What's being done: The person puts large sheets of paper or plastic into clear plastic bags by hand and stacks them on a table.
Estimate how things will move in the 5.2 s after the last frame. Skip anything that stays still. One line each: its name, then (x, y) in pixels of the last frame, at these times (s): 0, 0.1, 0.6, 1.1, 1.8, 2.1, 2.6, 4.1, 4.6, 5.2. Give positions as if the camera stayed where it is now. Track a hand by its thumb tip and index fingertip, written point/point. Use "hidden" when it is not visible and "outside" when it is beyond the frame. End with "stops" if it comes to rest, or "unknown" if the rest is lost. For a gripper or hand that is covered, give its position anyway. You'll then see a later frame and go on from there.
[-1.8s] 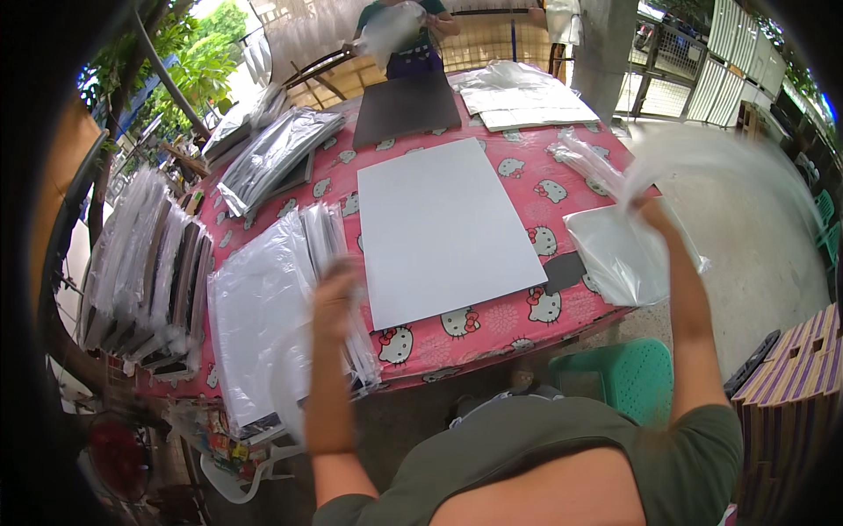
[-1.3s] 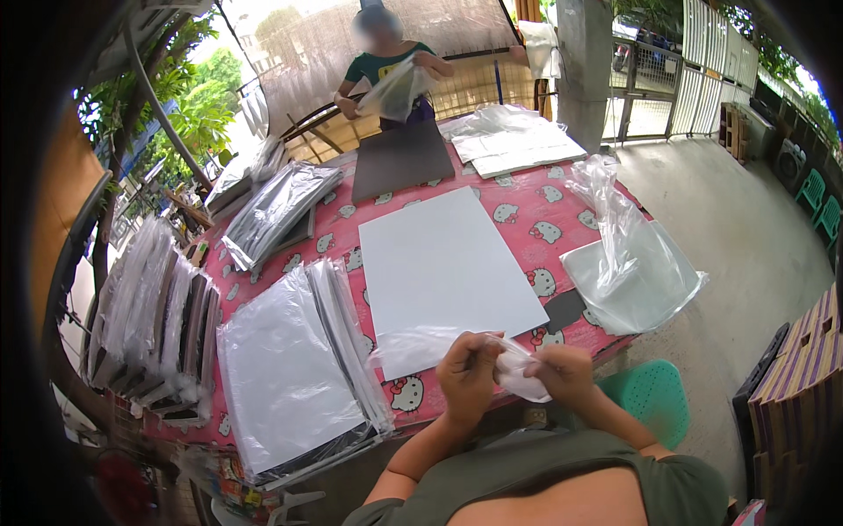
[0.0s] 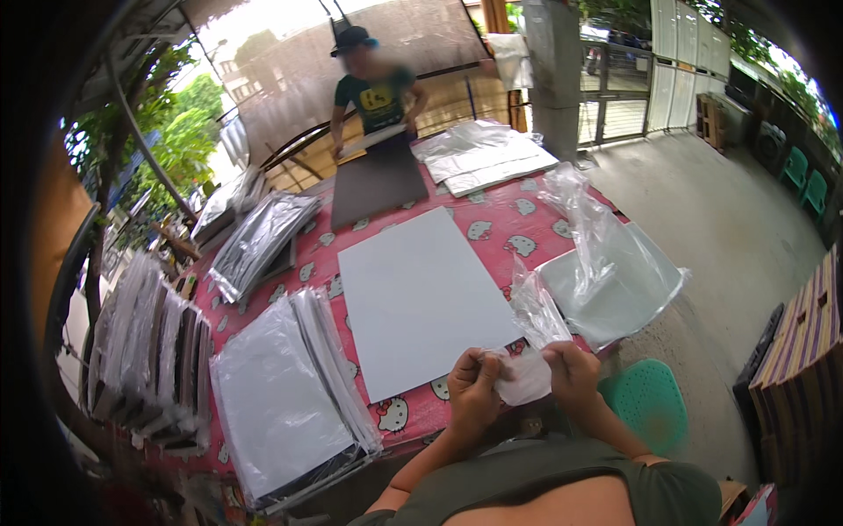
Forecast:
clear plastic bag: (529, 348) (536, 358) (537, 386) (538, 386) (424, 400) (438, 409) (482, 376) (334, 137) (358, 139) (397, 232)
black and white sheet: (421, 297) (421, 297) (421, 297) (421, 297) (421, 297) (421, 297) (421, 297) (364, 204) (369, 186) (421, 298)
left hand: (489, 357)/(493, 362) (491, 358)/(496, 364) (483, 370)/(492, 368) (432, 391)/(456, 378) (334, 394)/(349, 379) (361, 405)/(369, 403) (383, 399)/(397, 384) (245, 210)/(240, 206) (266, 200)/(259, 200) (346, 333)/(308, 308)
right hand: (547, 355)/(551, 356) (558, 348)/(561, 350) (565, 411)/(551, 394) (580, 377)/(566, 349) (550, 396)/(547, 390) (546, 368)/(533, 363) (546, 369)/(537, 360) (437, 94)/(438, 102) (451, 93)/(443, 89) (485, 254)/(486, 215)

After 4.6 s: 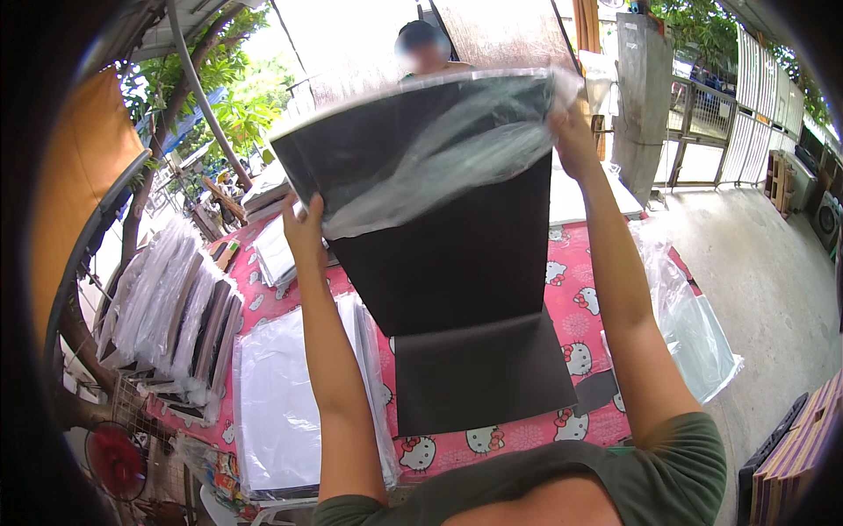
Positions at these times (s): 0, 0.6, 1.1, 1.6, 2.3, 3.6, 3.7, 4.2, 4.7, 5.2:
clear plastic bag: (435, 151) (465, 263) (481, 377) (421, 395) (428, 410) (297, 398) (287, 403) stops
black and white sheet: (441, 217) (478, 353) (483, 393) (425, 401) (422, 421) (298, 403) (288, 408) stops
clear plastic bag: (674, 309) (674, 309) (674, 309) (674, 309) (674, 309) (674, 309) (665, 356) (643, 364) (621, 321) (561, 371)
left hand: (314, 202)/(306, 198) (384, 367)/(345, 330) (391, 457)/(385, 437) (324, 475)/(322, 475) (327, 467)/(319, 464) (297, 453)/(275, 445) (358, 425)/(332, 408) (602, 337)/(603, 326) (522, 300)/(519, 292) (402, 327)/(399, 319)
right hand: (552, 117)/(539, 108) (555, 312)/(563, 266) (601, 417)/(590, 398) (542, 470)/(532, 453) (529, 510)/(523, 499) (576, 375)/(600, 352) (639, 362)/(656, 351) (650, 329)/(657, 328) (693, 285)/(694, 290) (645, 349)/(651, 353)

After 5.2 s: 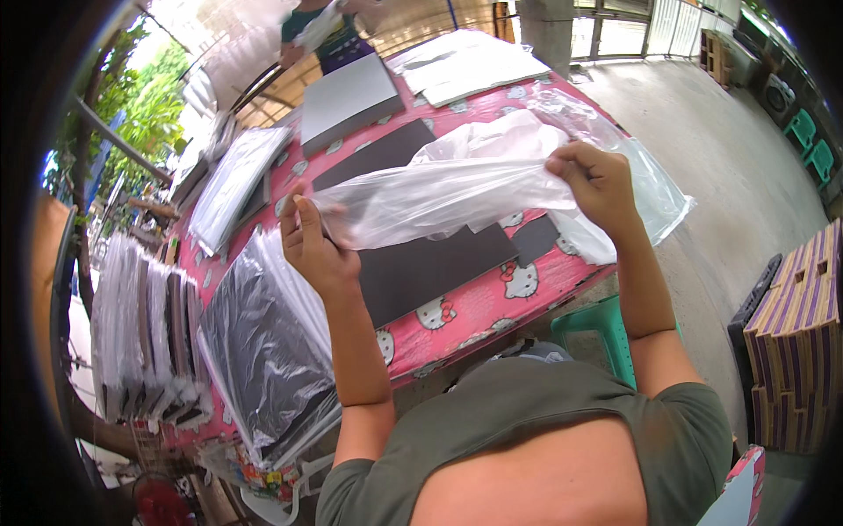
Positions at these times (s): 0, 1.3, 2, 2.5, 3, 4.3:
clear plastic bag: (454, 187) (356, 343) (395, 366) (398, 360) (426, 349) (434, 301)
left hand: (302, 200)/(299, 195) (276, 318)/(280, 319) (306, 373)/(316, 360) (329, 392)/(339, 368) (339, 370)/(345, 351) (356, 325)/(355, 321)
right hand: (557, 161)/(567, 166) (463, 192)/(456, 189) (475, 327)/(472, 319) (496, 290)/(485, 290) (509, 260)/(491, 254) (525, 254)/(528, 242)

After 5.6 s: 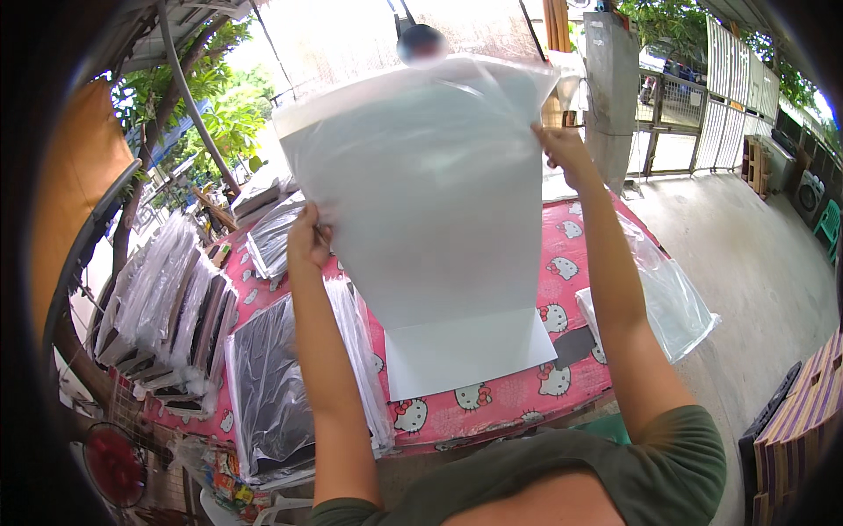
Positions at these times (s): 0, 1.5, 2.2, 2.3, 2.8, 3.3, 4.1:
clear plastic bag: (421, 138) (440, 355) (297, 377) (297, 386) (282, 396) stops
black and white sheet: (428, 204) (440, 360) (297, 380) (296, 390) (281, 400) stops
clear plastic bag: (639, 243) (639, 243) (639, 243) (639, 243) (643, 244) (553, 242) (432, 329)
left hand: (303, 206)/(310, 204) (353, 441)/(343, 436) (246, 472)/(240, 464) (243, 477)/(238, 474) (463, 338)/(446, 313) (462, 270)/(463, 272) (316, 332)/(315, 328)
right hand: (527, 131)/(534, 148) (547, 435)/(545, 415) (373, 431)/(368, 421) (417, 423)/(414, 415) (634, 303)/(637, 299) (544, 237)/(552, 228) (548, 245)/(542, 235)

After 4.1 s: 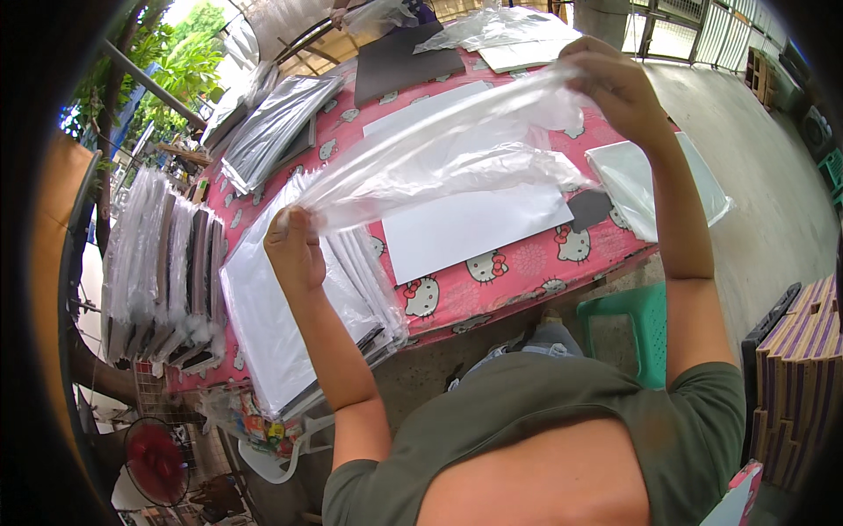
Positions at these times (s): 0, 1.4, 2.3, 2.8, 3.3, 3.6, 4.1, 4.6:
clear plastic bag: (448, 158) (452, 169) (497, 186) (428, 257) (448, 254) (470, 259) (482, 257) (495, 242)
left hand: (307, 210)/(306, 206) (313, 177)/(328, 165) (389, 218)/(394, 211) (312, 249)/(324, 240) (348, 247)/(356, 242) (327, 248)/(350, 231) (322, 259)/(356, 242) (382, 275)/(391, 268)
right hand: (575, 72)/(566, 62) (578, 119)/(573, 123) (587, 193)/(582, 194) (616, 176)/(608, 191) (581, 227)/(572, 224) (572, 229)/(569, 235) (592, 239)/(582, 240) (582, 219)/(581, 210)

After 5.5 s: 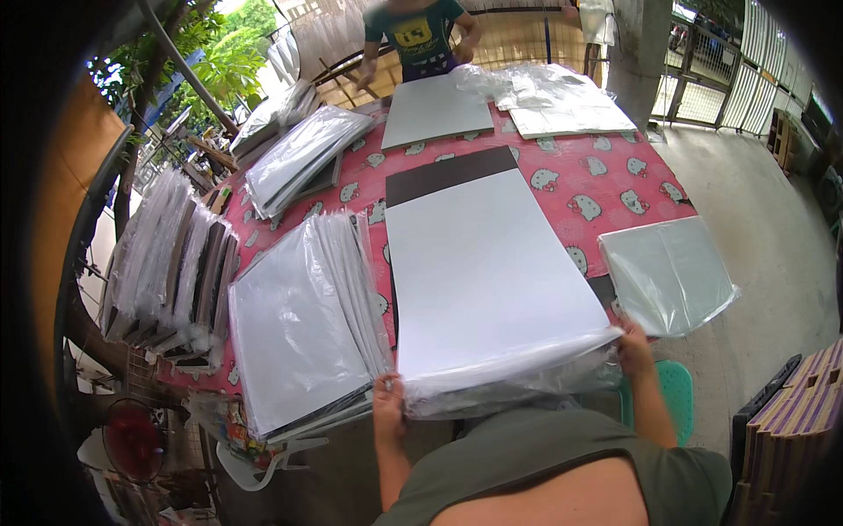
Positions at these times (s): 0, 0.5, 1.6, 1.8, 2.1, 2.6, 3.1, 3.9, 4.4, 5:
clear plastic bag: (511, 371) (499, 325) (514, 388) (517, 396) (522, 404) (446, 241) (464, 98) (434, 101) (425, 167) (462, 281)
black and white sheet: (490, 270) (490, 243) (463, 292) (467, 305) (469, 312) (442, 216) (482, 167) (452, 189) (467, 267) (460, 356)
left hand: (390, 378)/(390, 375) (386, 338)/(386, 333) (407, 386)/(405, 385) (415, 396)/(414, 394) (417, 408)/(417, 404) (241, 288)/(257, 247) (327, 134)/(330, 133) (304, 166)/(304, 159) (364, 224)/(316, 207) (394, 354)/(374, 332)
right hand: (608, 333)/(603, 314) (599, 285)/(592, 284) (601, 351)/(599, 329) (607, 362)/(603, 342) (610, 367)/(608, 346) (715, 177)/(694, 160) (604, 83)/(596, 80) (579, 119)/(578, 98) (564, 178)/(556, 154) (591, 277)/(590, 254)

